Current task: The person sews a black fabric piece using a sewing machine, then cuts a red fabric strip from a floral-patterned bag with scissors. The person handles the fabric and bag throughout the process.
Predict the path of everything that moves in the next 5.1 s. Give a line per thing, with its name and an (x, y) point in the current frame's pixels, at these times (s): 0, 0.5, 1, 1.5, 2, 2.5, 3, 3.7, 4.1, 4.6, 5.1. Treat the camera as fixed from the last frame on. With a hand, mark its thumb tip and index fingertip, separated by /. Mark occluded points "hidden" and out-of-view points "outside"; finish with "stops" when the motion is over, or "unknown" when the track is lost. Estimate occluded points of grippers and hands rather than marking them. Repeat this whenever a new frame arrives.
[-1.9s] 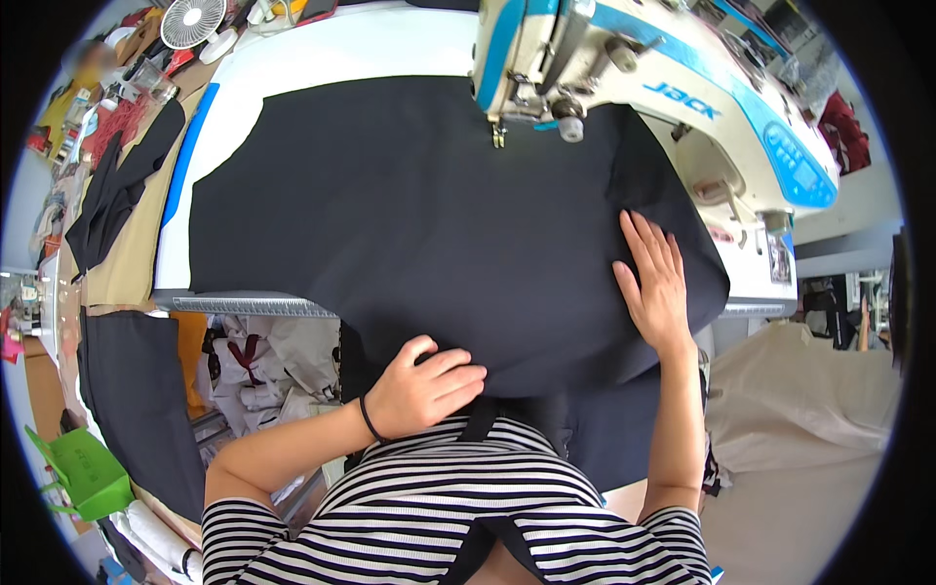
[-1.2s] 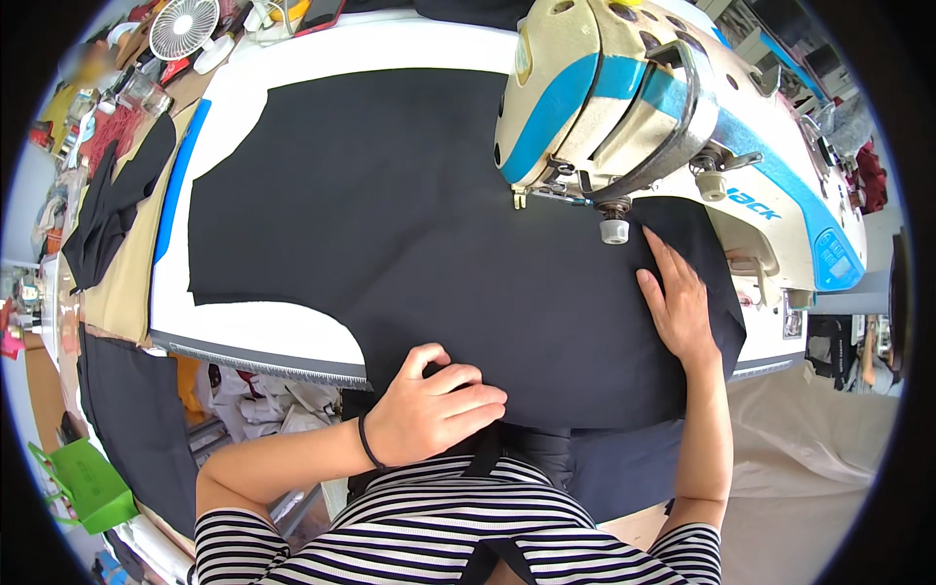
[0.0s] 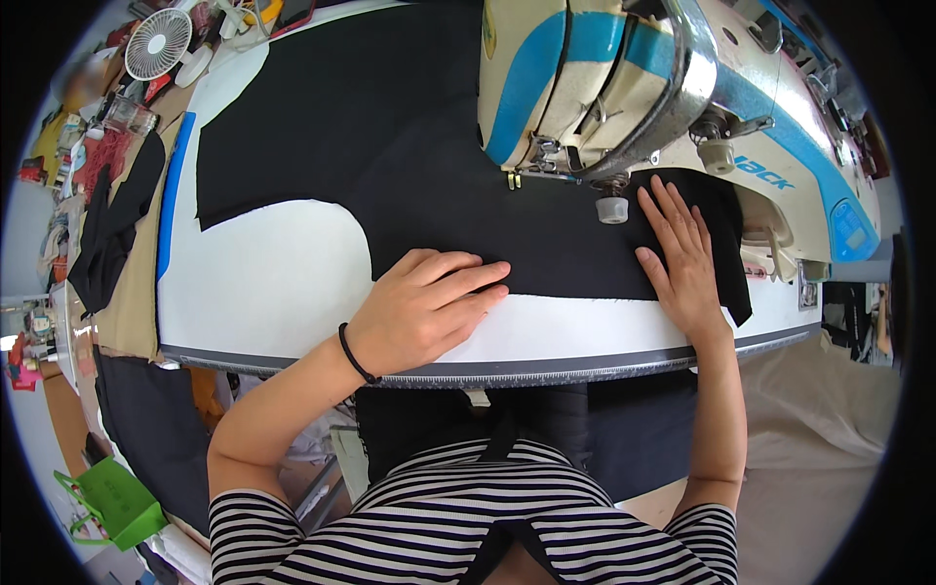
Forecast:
black fabric piece: (446, 161) (444, 114) (443, 96) (452, 82) (452, 68) (431, 241) (439, 287) (474, 303) (494, 296) (483, 297) (468, 302)
left hand: (474, 312)/(499, 292) (478, 248)/(505, 233) (477, 205)/(500, 195) (503, 197)/(518, 187) (497, 186)/(509, 159) (462, 294)/(475, 239) (513, 399)/(527, 376) (319, 245)/(306, 245) (331, 215)/(319, 216) (319, 227)/(308, 229) (321, 230)/(304, 232)

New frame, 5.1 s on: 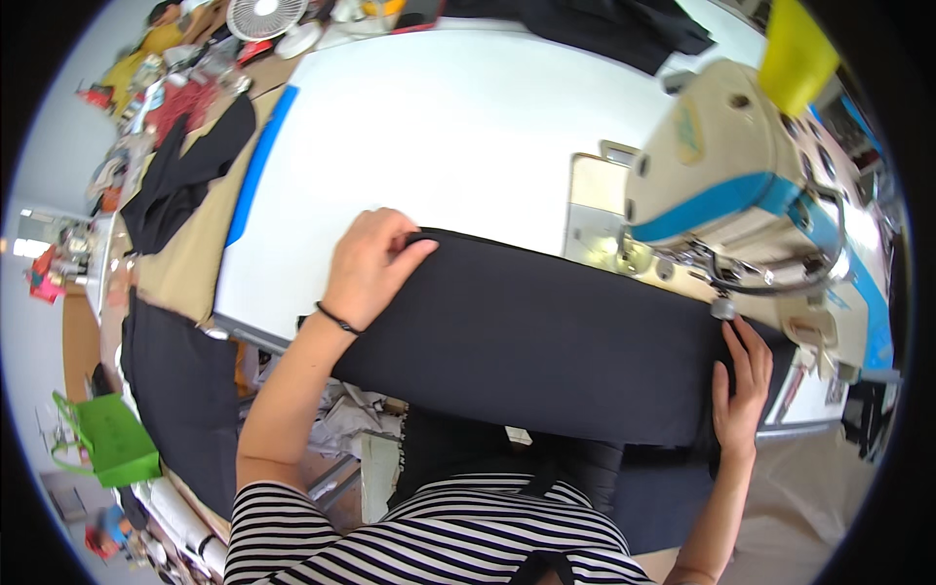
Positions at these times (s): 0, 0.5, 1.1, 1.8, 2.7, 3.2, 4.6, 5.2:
black fabric piece: (556, 348) (554, 346) (569, 344) (581, 335) (582, 327) (590, 316) (588, 330) (598, 355)
left hand: (424, 244)/(406, 241) (420, 236)/(405, 238) (417, 228)/(406, 230) (448, 215)/(435, 219) (565, 435)/(606, 418) (575, 405)/(613, 393) (586, 473)/(584, 474) (559, 465)/(580, 441)
right hand: (724, 367)/(731, 328) (726, 366)/(731, 328) (710, 349)/(730, 299) (728, 334)/(742, 289) (707, 365)/(733, 319) (717, 337)/(732, 293) (603, 493)/(627, 460) (634, 471)/(628, 445)

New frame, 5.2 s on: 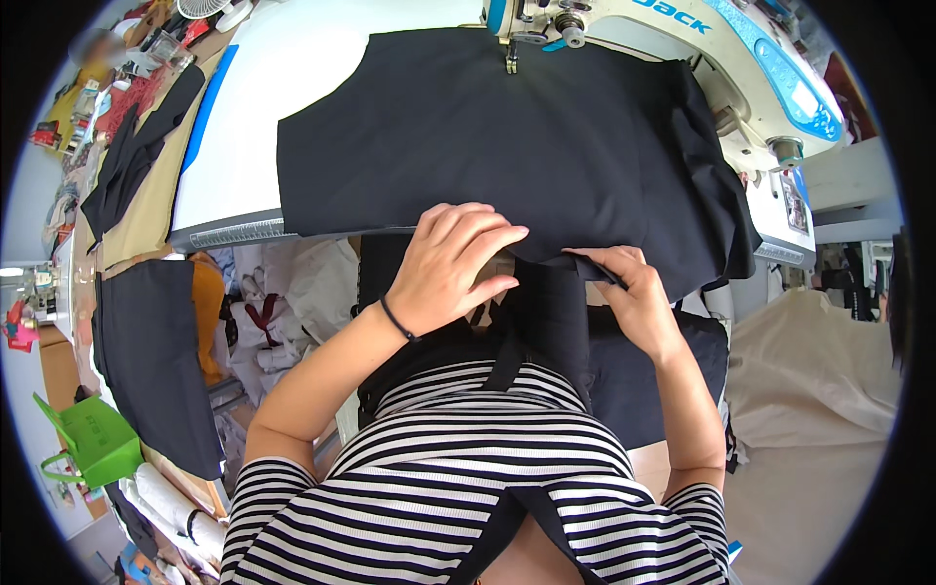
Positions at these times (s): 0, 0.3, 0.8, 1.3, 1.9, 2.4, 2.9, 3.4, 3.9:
black fabric piece: (512, 154) (514, 151) (511, 148) (507, 149) (504, 104) (500, 87) (494, 84) (490, 74) (486, 53)
left hand: (511, 281)/(519, 233) (522, 261)/(519, 235) (507, 258)/(512, 254) (515, 272)/(517, 259) (520, 181)/(519, 175) (506, 162)/(521, 146) (505, 182)/(524, 156) (511, 155)/(532, 135) (513, 129)/(528, 111)
right hand: (598, 286)/(579, 253) (599, 262)/(588, 255) (625, 257)/(617, 223) (637, 182)/(641, 139) (632, 119)/(631, 84) (624, 100)/(632, 87) (607, 136)/(608, 95) (609, 117)/(614, 102) (622, 115)/(619, 109)

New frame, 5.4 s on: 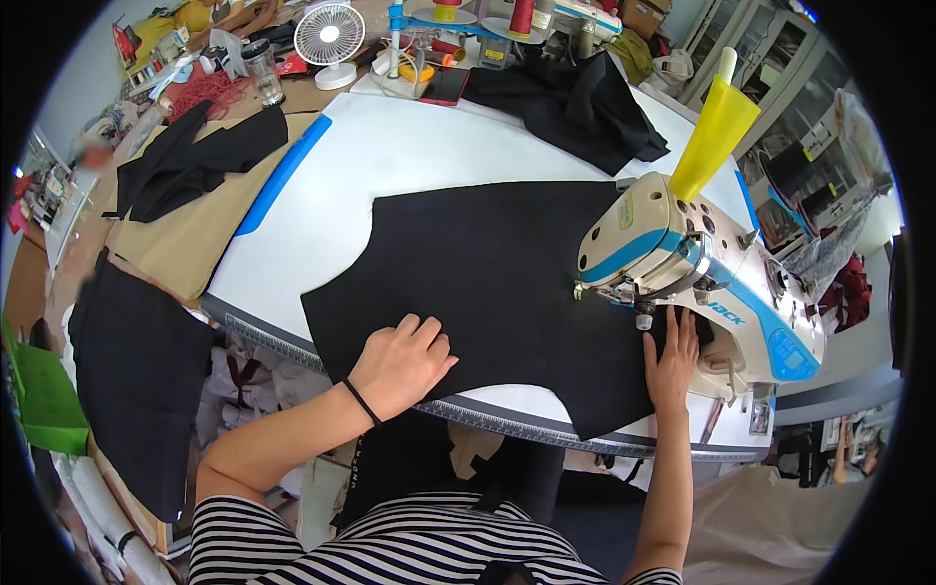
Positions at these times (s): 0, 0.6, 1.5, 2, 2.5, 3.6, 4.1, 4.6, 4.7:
black fabric piece: (519, 300) (499, 305) (533, 347) (515, 341) (565, 374) (563, 376) (573, 378) (585, 384) (584, 383)
left hand: (444, 362)/(439, 342) (445, 361)/(437, 355) (436, 312)/(453, 276) (443, 313)/(461, 277) (517, 397)/(546, 361) (516, 284)/(508, 279) (519, 329)/(540, 304) (540, 345)/(561, 317) (539, 343)/(561, 317)
right hand: (651, 336)/(673, 306) (650, 336)/(665, 307) (687, 397)/(717, 375) (619, 342)/(634, 317) (654, 395)/(671, 360) (650, 402)/(668, 368) (633, 385)/(647, 345) (652, 387)/(664, 349) (652, 387)/(663, 349)

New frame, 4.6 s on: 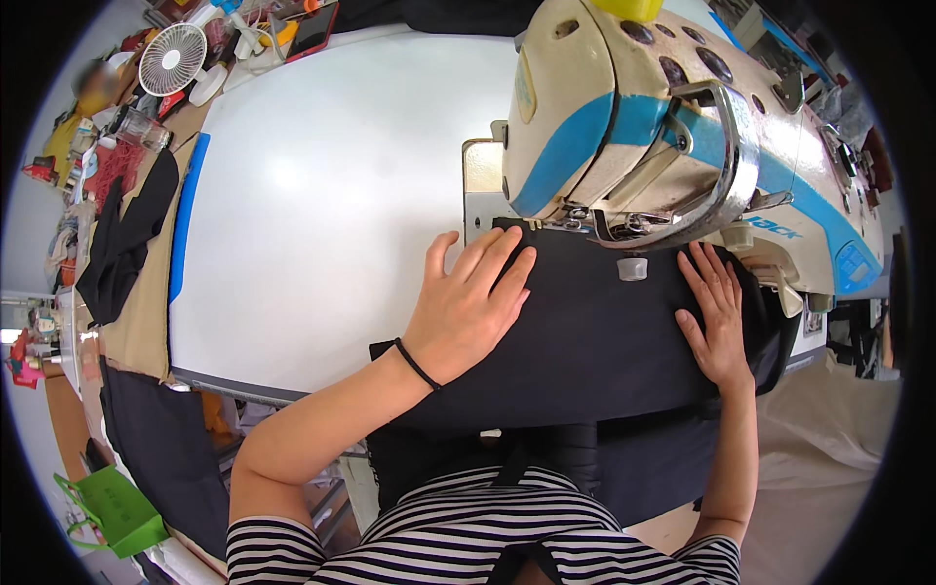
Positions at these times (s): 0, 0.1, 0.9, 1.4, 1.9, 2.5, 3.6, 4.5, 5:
black fabric piece: (585, 329) (583, 329) (587, 329) (587, 325) (591, 328) (592, 324) (589, 321) (606, 306) (589, 308)
thin metal tweezers: hidden hidden hidden hidden hidden hidden hidden (765, 299) (782, 285)
left hand: (512, 294)/(527, 254) (510, 293)/(527, 254) (505, 291)/(532, 258) (515, 356)/(552, 329) (517, 309)/(552, 279) (520, 292)/(555, 268) (500, 322)/(543, 302) (484, 301)/(524, 284) (503, 298)/(540, 276)

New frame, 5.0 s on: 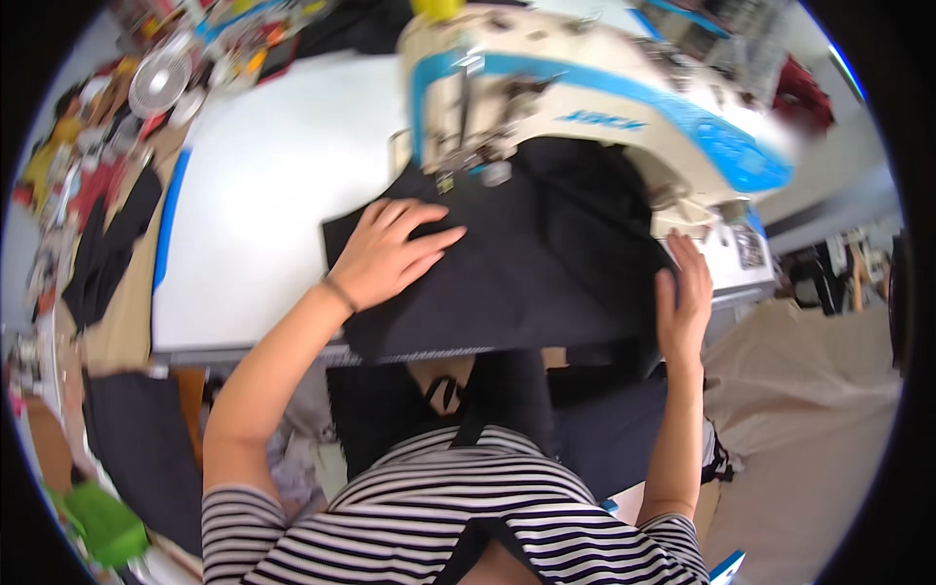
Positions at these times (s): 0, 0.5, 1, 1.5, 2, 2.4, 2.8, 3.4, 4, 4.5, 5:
black fabric piece: (505, 256) (487, 268) (479, 273) (485, 266) (484, 263) (483, 263) (487, 263) (490, 266) (489, 265) (486, 244) (480, 214)
left hand: (430, 257)/(457, 234) (349, 325)/(370, 299) (341, 367)/(365, 351) (340, 361)/(364, 347) (340, 362)/(363, 348) (406, 356)/(433, 344) (410, 352)/(432, 344) (410, 353)/(433, 343) (418, 360)/(440, 348) (418, 323)/(445, 307) (413, 266)/(440, 251)
right hand: (660, 277)/(669, 243) (572, 324)/(562, 282) (560, 323)/(550, 289) (551, 330)/(540, 294) (492, 350)/(456, 338) (492, 352)/(461, 336) (591, 304)/(582, 269) (589, 291)/(582, 257) (581, 276)/(575, 235) (576, 237)/(567, 196) (566, 187)/(564, 163)

